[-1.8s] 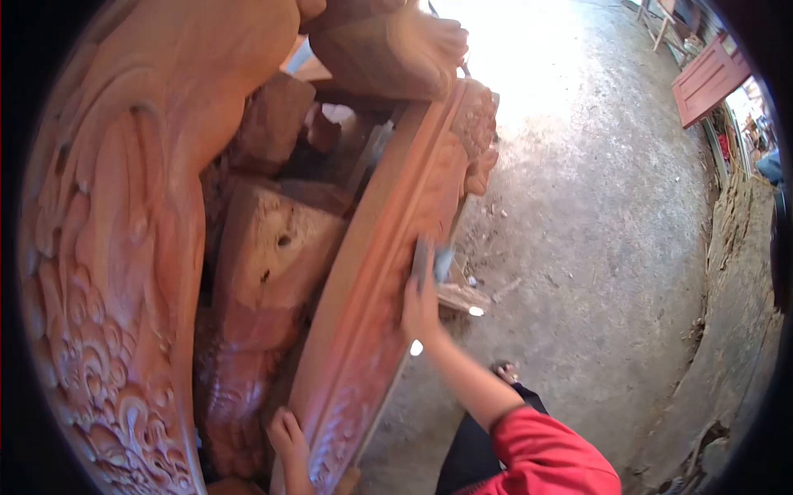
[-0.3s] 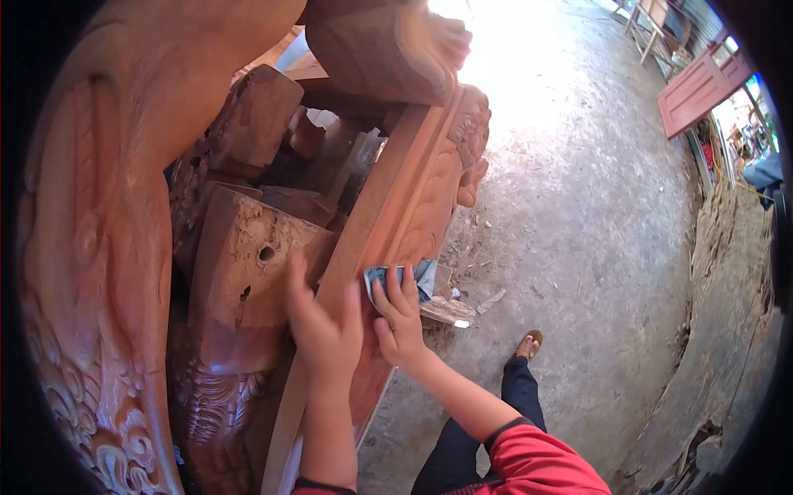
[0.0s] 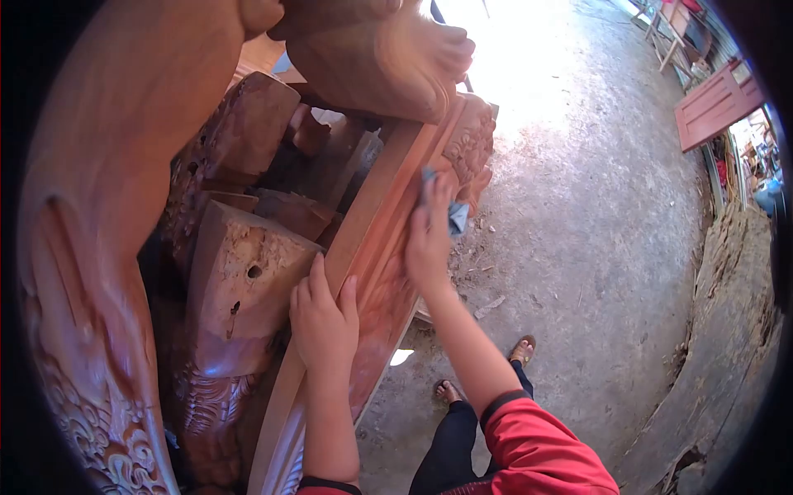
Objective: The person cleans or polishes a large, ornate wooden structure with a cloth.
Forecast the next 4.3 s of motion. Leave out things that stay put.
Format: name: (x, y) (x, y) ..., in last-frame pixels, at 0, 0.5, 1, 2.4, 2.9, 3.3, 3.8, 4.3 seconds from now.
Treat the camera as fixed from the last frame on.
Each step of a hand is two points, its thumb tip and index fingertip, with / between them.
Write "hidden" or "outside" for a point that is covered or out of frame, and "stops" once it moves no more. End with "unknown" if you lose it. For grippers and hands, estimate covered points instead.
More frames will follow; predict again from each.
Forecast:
blue-gray sanding cloth: (444, 204) (418, 232) (510, 134) (465, 155) (496, 157) (485, 180) (494, 166) (503, 175)
left hand: (352, 280)/(316, 254) (350, 278)/(315, 255) (351, 277)/(320, 256) (348, 275)/(314, 273) stops
right hand: (409, 224)/(419, 191) (396, 257)/(395, 218) (550, 125)/(531, 130) (441, 173)/(440, 142) (482, 160)/(489, 145) (481, 183)/(482, 170) (485, 170)/(484, 164) (489, 176)/(496, 165)

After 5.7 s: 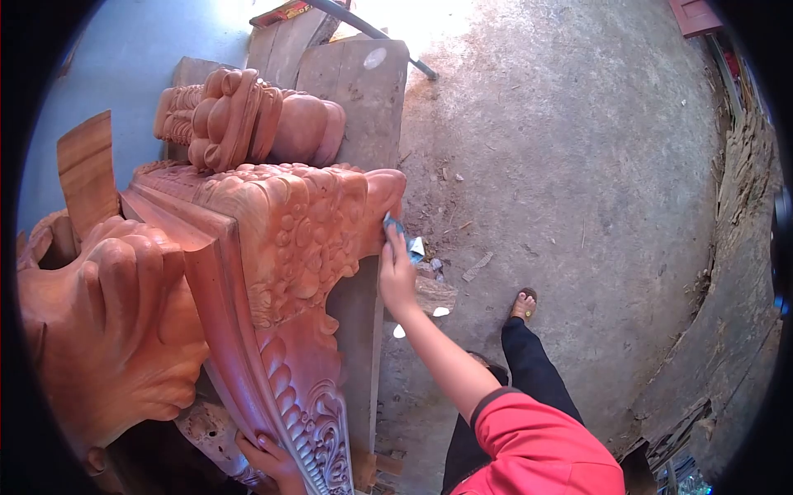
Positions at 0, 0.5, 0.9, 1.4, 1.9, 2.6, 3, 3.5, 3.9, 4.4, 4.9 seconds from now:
blue-gray sanding cloth: (403, 239) (407, 215) (395, 183) (402, 167) (381, 157) (255, 140) (215, 164) (179, 184) (167, 186) (119, 164) (63, 232)
left hand: (257, 437)/(244, 428) (256, 441)/(245, 428) (256, 440)/(244, 428) (258, 441)/(244, 427) (261, 441)/(244, 426) (262, 438)/(247, 427) (257, 406)/(244, 406) (226, 391)/(221, 395) (229, 395)/(225, 398) (211, 390)/(210, 393) (178, 380)/(180, 383)
right hand: (389, 240)/(393, 221) (390, 207)/(396, 189) (368, 201)/(367, 182) (374, 160)/(375, 153) (364, 163)/(361, 162) (265, 145)/(263, 152) (223, 200)/(207, 192) (177, 215)/(177, 217) (162, 207)/(168, 215) (112, 159)/(131, 187) (66, 253)/(71, 267)

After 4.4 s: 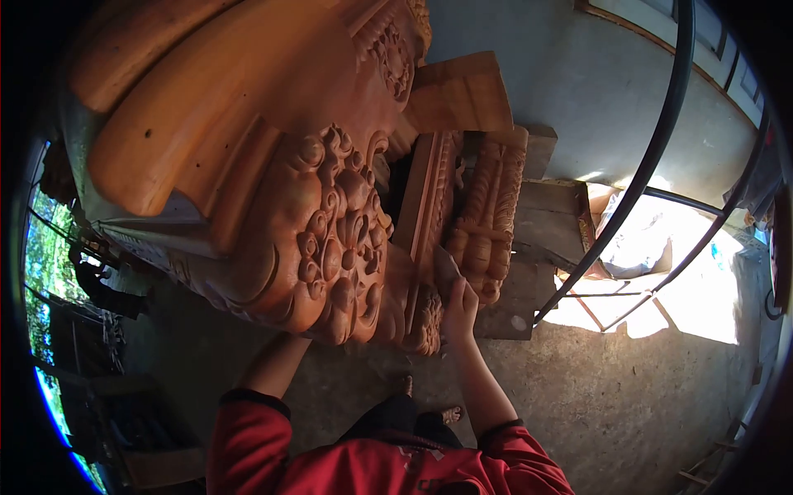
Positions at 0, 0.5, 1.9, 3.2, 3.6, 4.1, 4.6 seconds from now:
blue-gray sanding cloth: (449, 270) (412, 256) (338, 155) (345, 154) (378, 158) (368, 225) (405, 220)
left hand: (311, 288)/(305, 279) (315, 276)/(310, 268) (394, 323)/(261, 347) (373, 308)/(276, 321) (372, 307)/(269, 330) stops
right hand: (450, 279)/(434, 272) (400, 286)/(390, 263) (344, 225)/(300, 189) (354, 254)/(313, 212) (363, 252)/(341, 203) (372, 274)/(345, 245) (405, 272)/(379, 235)

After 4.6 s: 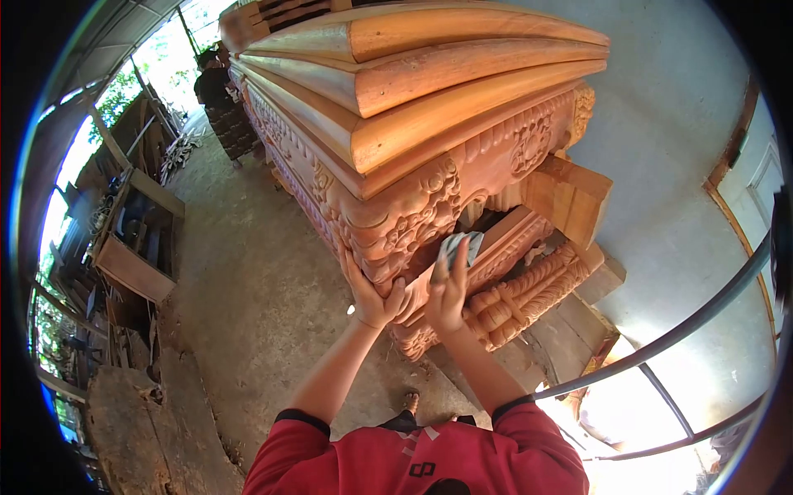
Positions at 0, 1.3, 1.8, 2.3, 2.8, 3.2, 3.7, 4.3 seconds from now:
blue-gray sanding cloth: (460, 251) (463, 237) (461, 243) (461, 231) (466, 239) (438, 267) (458, 289) (504, 146)
left hand: (401, 280)/(341, 248) (404, 279)/(348, 248) (403, 281)/(347, 249) (393, 299)/(359, 258) (390, 297)/(369, 264) (389, 296)/(374, 264) (389, 300)/(368, 264) (396, 277)/(326, 272)
right hand: (437, 278)/(440, 248) (467, 234)/(463, 207) (445, 266)/(446, 236) (439, 258)/(437, 226) (450, 258)/(458, 232) (410, 299)/(415, 273) (440, 306)/(446, 286) (485, 179)/(476, 149)

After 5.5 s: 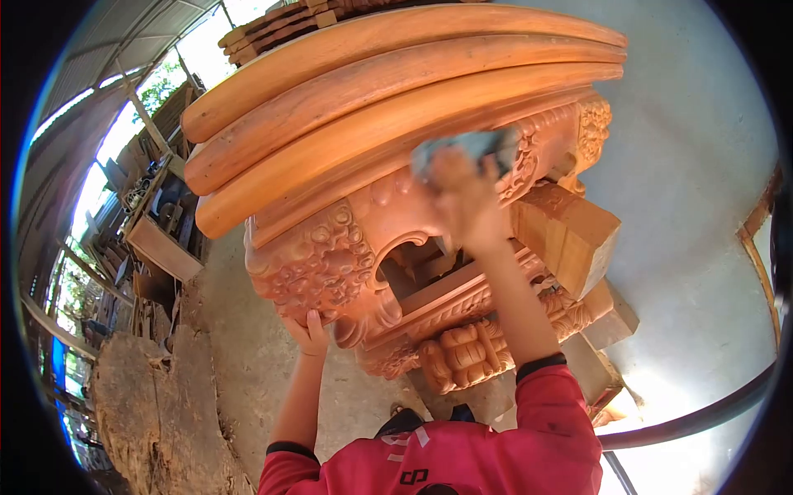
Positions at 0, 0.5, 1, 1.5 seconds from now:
blue-gray sanding cloth: (465, 155) (514, 147) (521, 132) (487, 192)
right hand: (441, 191)/(436, 161) (481, 163)/(488, 134) (491, 136)/(490, 112) (452, 208)/(465, 180)

